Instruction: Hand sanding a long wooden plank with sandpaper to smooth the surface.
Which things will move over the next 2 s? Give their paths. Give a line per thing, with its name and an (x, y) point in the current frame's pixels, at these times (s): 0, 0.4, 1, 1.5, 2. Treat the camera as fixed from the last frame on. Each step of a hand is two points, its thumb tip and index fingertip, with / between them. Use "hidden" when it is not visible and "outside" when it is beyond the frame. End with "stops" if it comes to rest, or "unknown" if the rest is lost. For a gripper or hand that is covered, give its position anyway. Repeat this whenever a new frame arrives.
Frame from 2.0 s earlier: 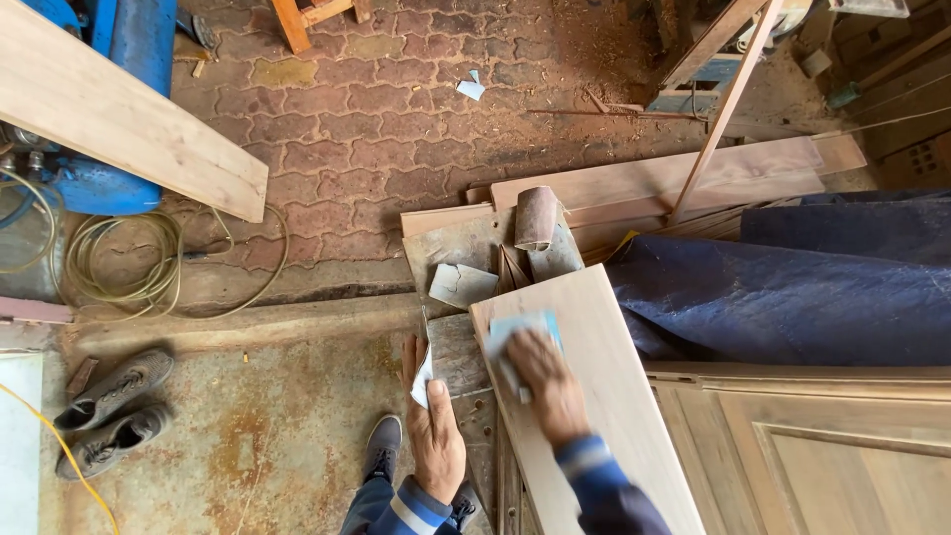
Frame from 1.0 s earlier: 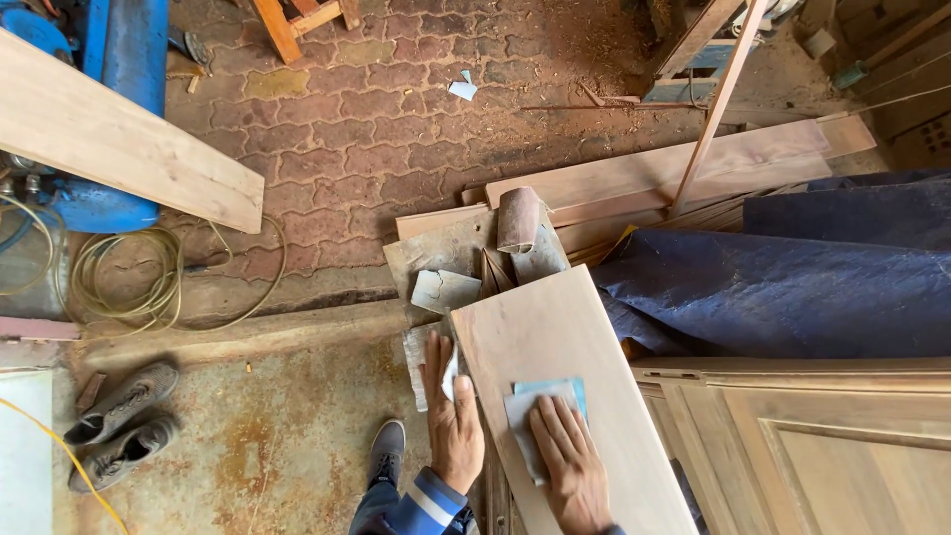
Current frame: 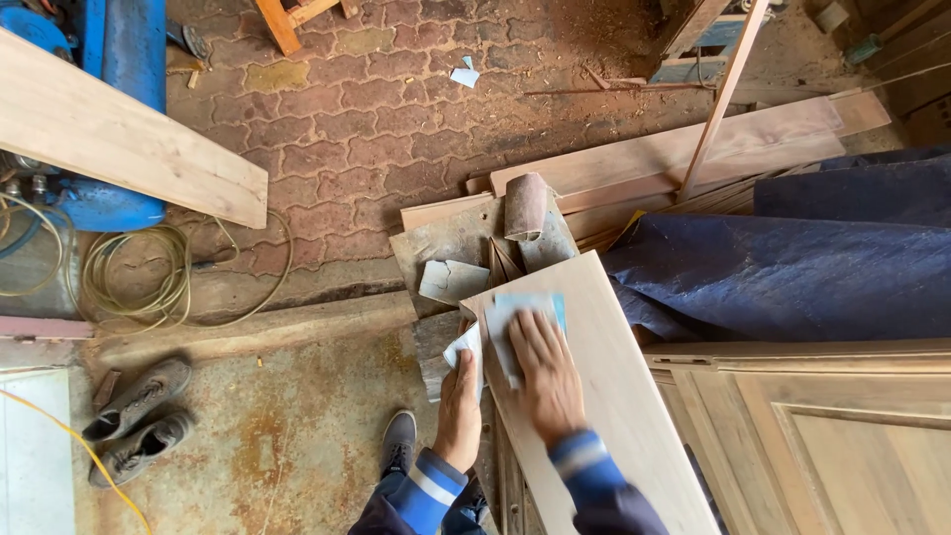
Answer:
gray sandpaper sheet: (465, 352) (465, 350) (463, 349) (547, 335) (514, 419)
left hand: (463, 359)/(471, 348) (469, 362)/(476, 344) (479, 367)/(477, 345) (574, 390)/(577, 337) (524, 484)/(543, 426)
right hand: (511, 363)/(516, 318) (524, 357)/(522, 317) (530, 340)/(513, 303) unknown

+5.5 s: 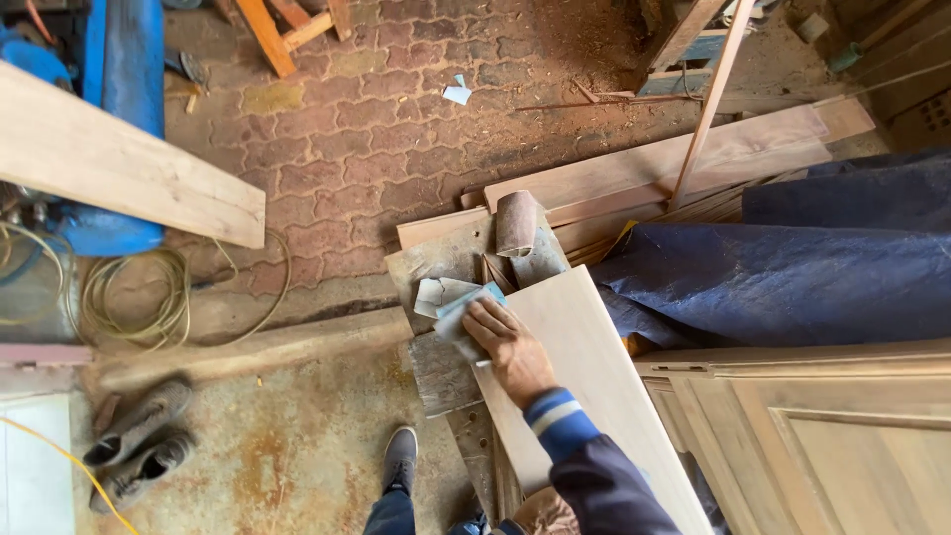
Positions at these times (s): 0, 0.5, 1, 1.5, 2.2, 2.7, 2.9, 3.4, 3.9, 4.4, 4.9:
folded blue and white sandpaper: (470, 318) (567, 450) outside outside (581, 331) (580, 328) (570, 317) (581, 323) (651, 455) (617, 363) (569, 265)
gray sandpaper sheet: hidden (533, 265) (560, 265) (524, 327) (503, 352) (503, 357) (503, 356) (501, 355) (504, 345) (507, 336) (517, 338)

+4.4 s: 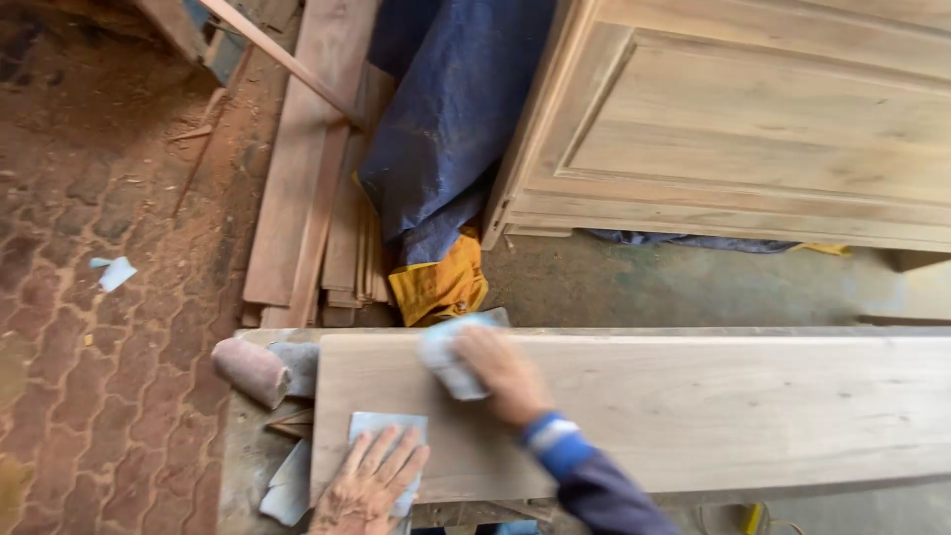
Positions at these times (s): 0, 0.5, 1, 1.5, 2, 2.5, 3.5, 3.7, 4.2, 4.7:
folded blue and white sandpaper: (461, 351) (344, 353) (415, 355) (465, 350) (663, 336) (690, 356) (370, 374) (425, 373) (509, 375) (477, 364)
gray sandpaper sheet: (388, 450) (392, 448) (408, 450) (410, 446) (373, 407) (384, 406) (411, 453) (414, 453) (406, 452) (403, 446)
left hand: (404, 498)/(419, 448) (428, 512)/(438, 451) (421, 504)/(441, 452) (416, 499)/(440, 445) (419, 448)/(412, 395) (424, 446)/(420, 394) (443, 505)/(449, 448) (444, 508)/(446, 449) (430, 501)/(435, 448) (420, 495)/(434, 439)
right hand: (486, 367)/(459, 341) (367, 381)/(332, 346) (434, 386)/(405, 347) (473, 370)/(457, 343) (668, 361)/(661, 331) (690, 387)/(683, 349) (410, 388)/(360, 368) (456, 400)/(410, 367) (523, 395)/(490, 370) (492, 386)/(471, 355)

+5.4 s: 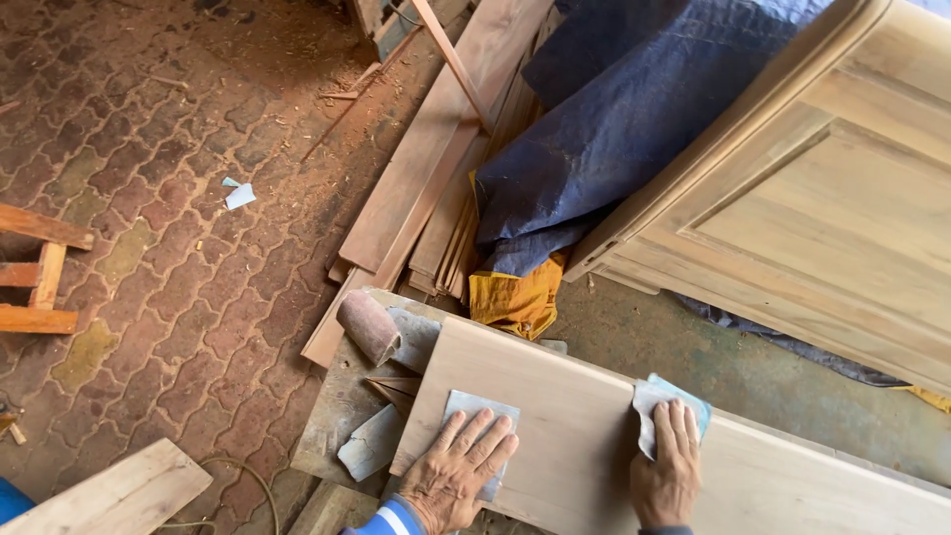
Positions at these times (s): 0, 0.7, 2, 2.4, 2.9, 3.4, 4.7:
folded blue and white sandpaper: (669, 413) (760, 430) (698, 408) (716, 413) (692, 407) (699, 413) (749, 433)
gray sandpaper sheet: (480, 431) (481, 398) (546, 434) (545, 433) (546, 433) (550, 435) (526, 430)
left hand: (479, 483)/(511, 431) (518, 448)/(522, 394) (593, 442)/(570, 405) (595, 445)/(570, 406) (597, 446)/(570, 408) (601, 445)/(571, 408) (579, 447)/(536, 405)
right hand: (650, 442)/(650, 399) (753, 455)/(758, 423) (717, 435)/(691, 401) (738, 441)/(710, 409) (710, 432)/(684, 404) (717, 433)/(686, 406) (742, 445)/(735, 419)

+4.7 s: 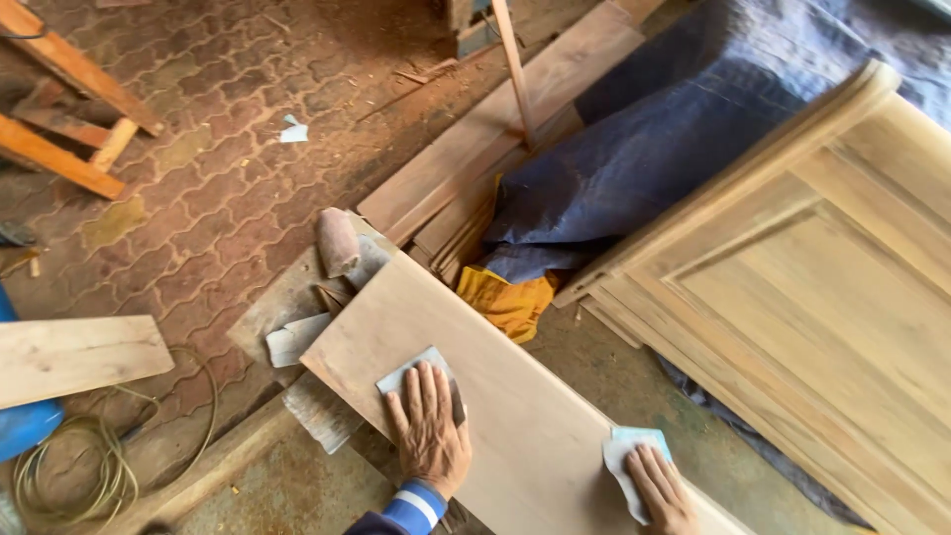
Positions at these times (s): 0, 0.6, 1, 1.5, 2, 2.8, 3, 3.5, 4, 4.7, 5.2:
folded blue and white sandpaper: (636, 465) (692, 487) (650, 457) (614, 425) (593, 419) (599, 428) (524, 370) (486, 343) (478, 337) (554, 393) (531, 379)
left hand: (465, 417)/(436, 363) (462, 403)/(436, 361) (468, 399)/(441, 357) (468, 398)/(442, 356) (467, 398)/(442, 357) (474, 421)/(449, 367) (472, 421)/(445, 369) (473, 426)/(445, 373) (476, 427)/(447, 374) (474, 424)/(447, 369) (471, 420)/(445, 367)
right hand: (629, 477)/(624, 446) (664, 502)/(672, 467) (645, 485)/(649, 448) (607, 457)/(616, 419) (587, 456)/(590, 412) (605, 459)/(591, 417) (541, 397)/(522, 360) (504, 372)/(479, 334) (497, 362)/(470, 328) (563, 426)/(540, 386) (540, 409)/(524, 370)

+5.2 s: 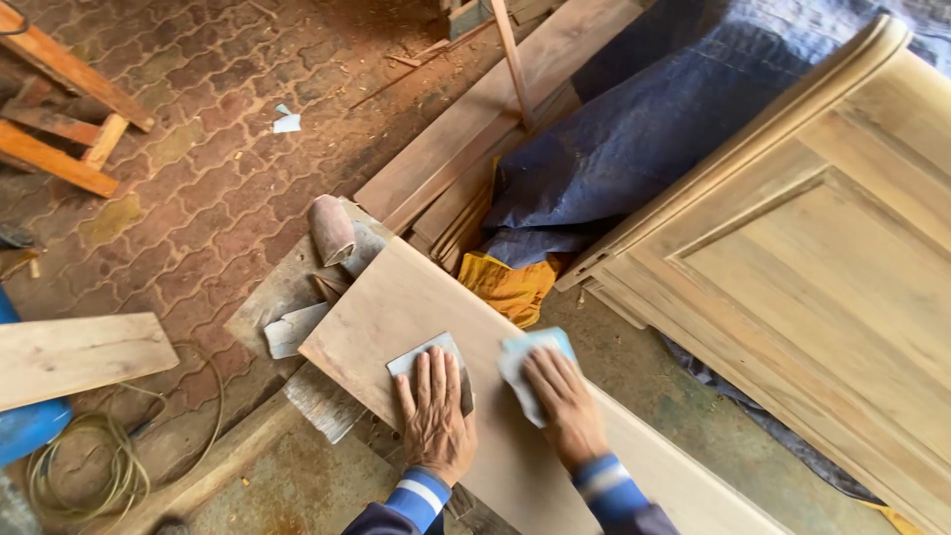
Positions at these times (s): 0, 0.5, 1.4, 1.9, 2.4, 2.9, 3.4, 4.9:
folded blue and white sandpaper: (535, 369) (515, 358) (625, 434) (735, 525) (691, 513) (603, 424) (573, 411) (513, 367)
gray sandpaper sheet: (429, 372) (426, 367) (432, 363) (433, 363) (342, 319) (340, 309) (335, 312) (328, 316)
left hand: (473, 407)/(448, 354) (469, 401)/(446, 352) (473, 391)/(448, 348) (472, 389)/(448, 347) (377, 352)/(365, 307) (375, 348)/(363, 302) (373, 349)/(361, 302) (368, 350)/(353, 303)
right hand: (543, 399)/(528, 359) (514, 387)/(509, 349) (602, 464)/(616, 419) (704, 526)/(728, 511) (676, 532)/(683, 501) (596, 457)/(597, 418) (561, 438)/(571, 402) (498, 403)/(506, 353)

